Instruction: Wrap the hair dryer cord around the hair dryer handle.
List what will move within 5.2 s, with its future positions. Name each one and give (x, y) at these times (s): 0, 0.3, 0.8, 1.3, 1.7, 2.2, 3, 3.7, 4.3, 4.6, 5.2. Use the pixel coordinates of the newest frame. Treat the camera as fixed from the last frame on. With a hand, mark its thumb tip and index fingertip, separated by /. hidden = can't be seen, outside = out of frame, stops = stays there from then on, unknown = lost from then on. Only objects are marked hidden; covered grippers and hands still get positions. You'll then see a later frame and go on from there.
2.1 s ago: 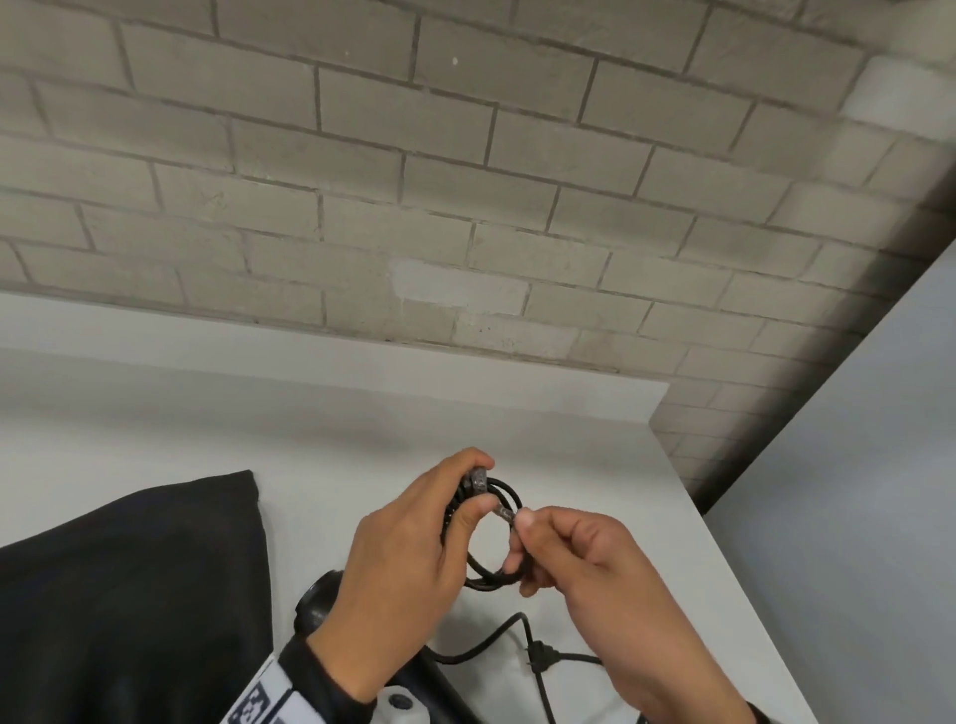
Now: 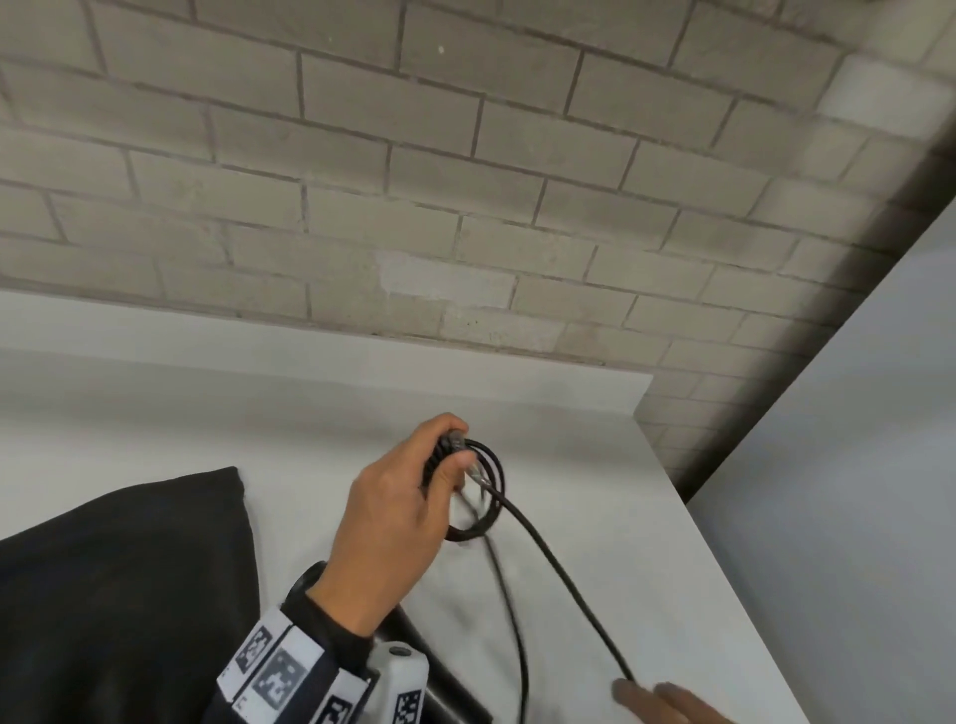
black hair dryer with power cord: (460, 515) (435, 503) (466, 527) (457, 517) (431, 503) (452, 521) (464, 550) (448, 577) (448, 571) (449, 564) (447, 544)
left hand: (470, 451)/(472, 436) (434, 447)/(440, 423) (482, 474)/(485, 452) (463, 455)/(462, 430) (429, 438)/(431, 417) (460, 462)/(458, 437) (478, 490)/(483, 467) (472, 522)/(464, 495) (464, 502)/(465, 476) (464, 500)/(479, 463) (455, 487)/(455, 462)

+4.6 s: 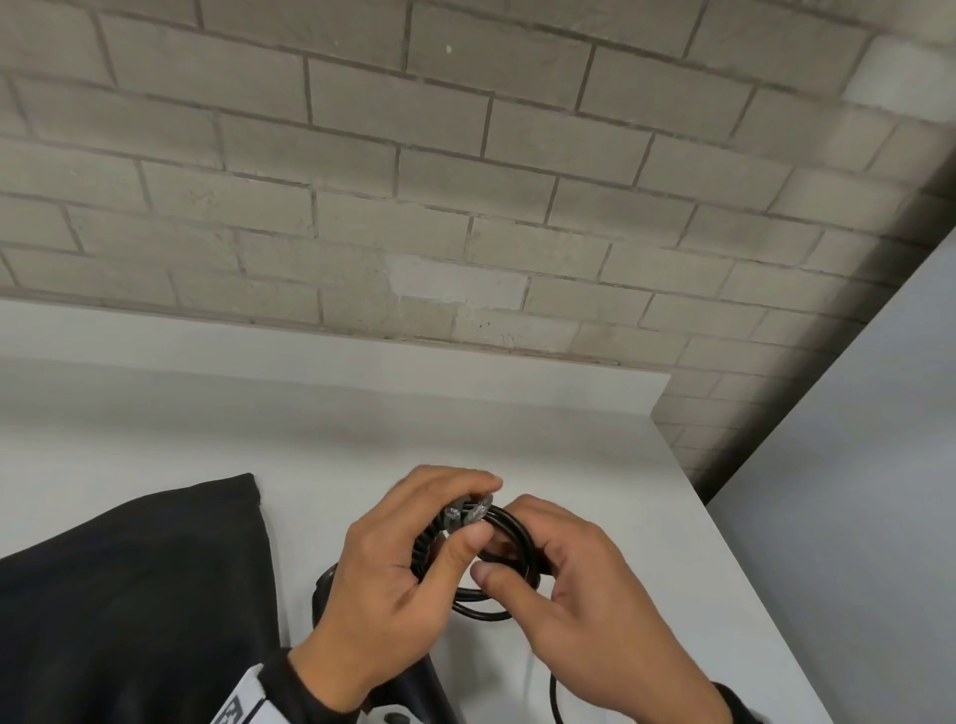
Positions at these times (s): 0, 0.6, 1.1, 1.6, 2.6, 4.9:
black hair dryer with power cord: (466, 582) (464, 560) (466, 569) (451, 544) (461, 547) (452, 530)
left hand: (480, 516)/(495, 476) (471, 503)/(470, 476) (474, 506)/(475, 472) (452, 480)/(462, 451) (461, 484)/(464, 456) (454, 466)/(457, 440)
right hand: (476, 561)/(491, 574) (476, 532)/(486, 507) (505, 509)/(515, 569) (476, 573)/(475, 544) (489, 614)/(502, 550) (547, 683)/(552, 628)

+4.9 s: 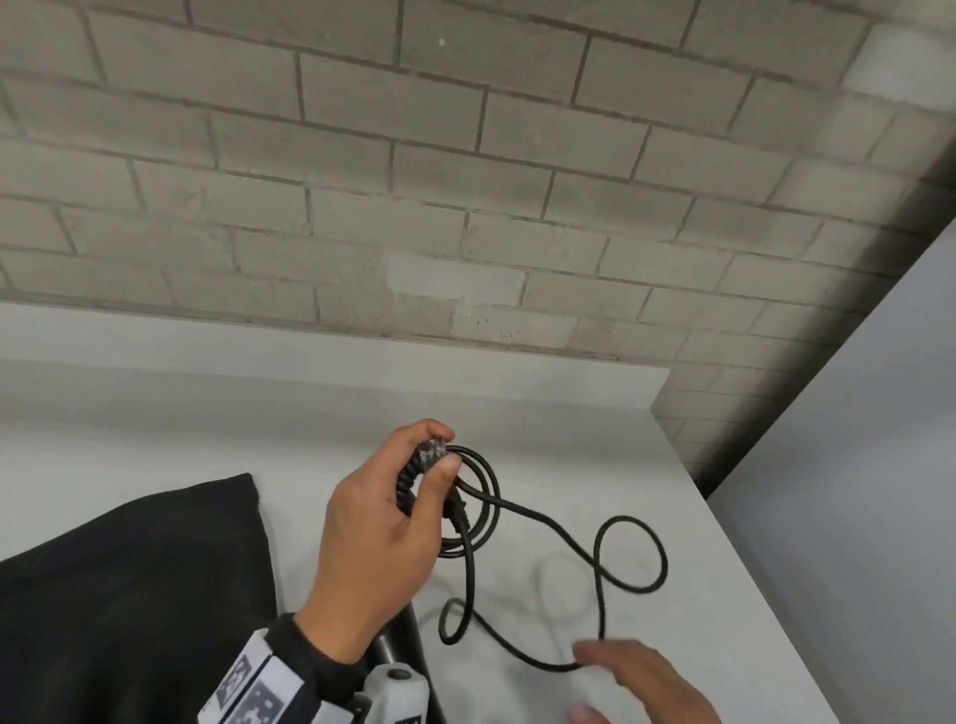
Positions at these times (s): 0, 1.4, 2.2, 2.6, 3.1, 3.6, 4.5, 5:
black hair dryer with power cord: (448, 528) (450, 548) (440, 586) (449, 566) (450, 536) (450, 557) (437, 532) (454, 539)
left hand: (450, 465)/(453, 438) (470, 486)/(464, 454) (461, 513)/(459, 489) (465, 513)/(469, 470) (466, 499)/(452, 458) (468, 487)/(473, 463) (438, 457)/(446, 459) (460, 465)/(467, 467)
right hand: (546, 681)/(551, 626) (541, 539)/(532, 533) (490, 523)/(458, 553) (460, 588)/(462, 565) (461, 532)/(449, 516) (504, 504)/(512, 563) (469, 596)/(480, 582) (657, 594)/(574, 597)

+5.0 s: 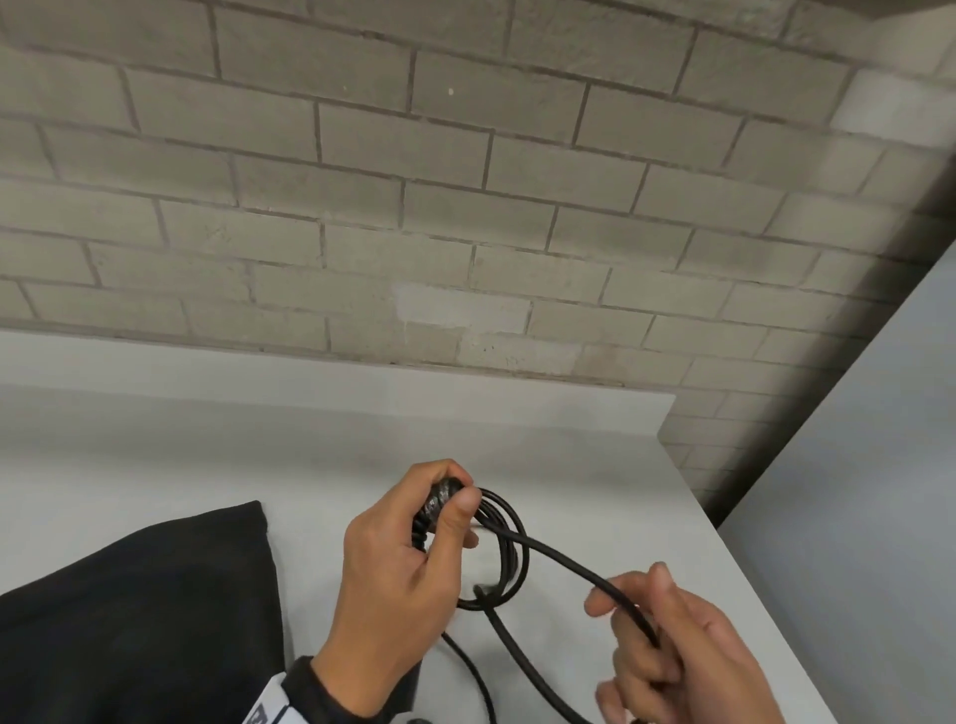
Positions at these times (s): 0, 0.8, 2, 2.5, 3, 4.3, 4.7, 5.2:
black hair dryer with power cord: (466, 567) (462, 545) (423, 524) (448, 544) (448, 543) (472, 605) (464, 593) (456, 562)
left hand: (471, 494)/(477, 496) (471, 481)/(470, 480) (419, 448)/(423, 456) (458, 474)/(457, 475) (453, 473)/(455, 471) (493, 535)/(493, 526) (472, 520)/(478, 498) (463, 500)/(459, 483)
right hand: (667, 623)/(585, 628) (494, 706)/(526, 611) unknown

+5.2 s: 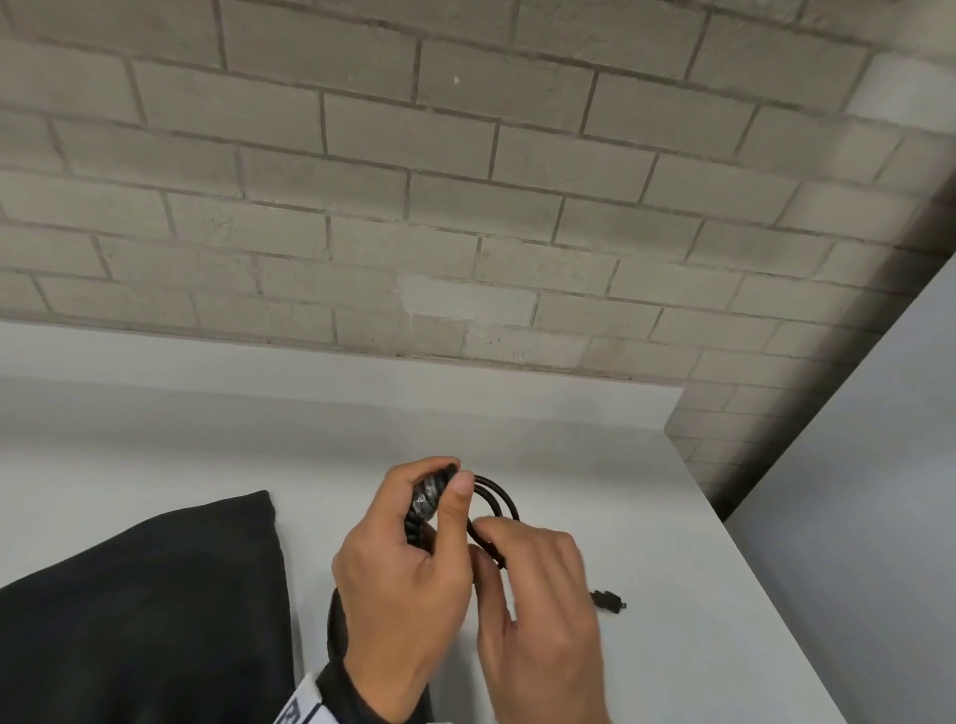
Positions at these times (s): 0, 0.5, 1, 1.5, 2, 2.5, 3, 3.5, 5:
black hair dryer with power cord: (460, 552) (458, 558) (452, 547) (465, 545) (432, 524) (447, 531) (444, 528) (397, 516) (461, 554)
left hand: (467, 491)/(463, 475) (460, 489)/(452, 452) (450, 472)/(454, 457) (461, 464)/(469, 462) (422, 443)/(432, 443) (446, 455)/(451, 452) (441, 448)/(442, 447) (394, 437)/(396, 434) (472, 487)/(468, 471)
right hand: (478, 549)/(472, 529) (486, 501)/(472, 543) (468, 587)/(456, 563) (516, 635)/(524, 604) (680, 608)/(590, 584) (596, 580)/(651, 515) (488, 672)/(467, 660) (570, 677)/(555, 712) (522, 615)/(549, 532)

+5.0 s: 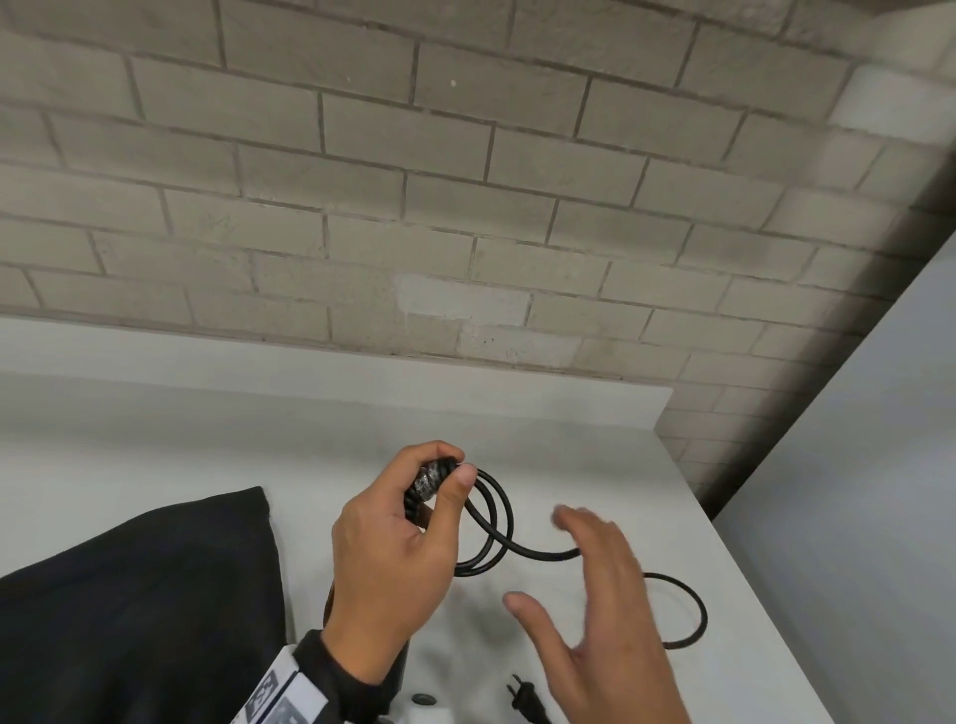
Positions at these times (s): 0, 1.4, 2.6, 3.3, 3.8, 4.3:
black hair dryer with power cord: (456, 542) (437, 551) (445, 549) (438, 540) (448, 536) (404, 514)
left hand: (467, 477)/(463, 462) (443, 485)/(445, 468) (475, 487)/(467, 457) (471, 475)/(464, 459) (466, 475)/(465, 451) (417, 449)/(417, 429)
right hand: (514, 601)/(541, 522) (434, 570)/(441, 552) (480, 523)/(466, 541) (456, 566)/(446, 558) (490, 673)/(487, 585) (698, 568)/(597, 560)

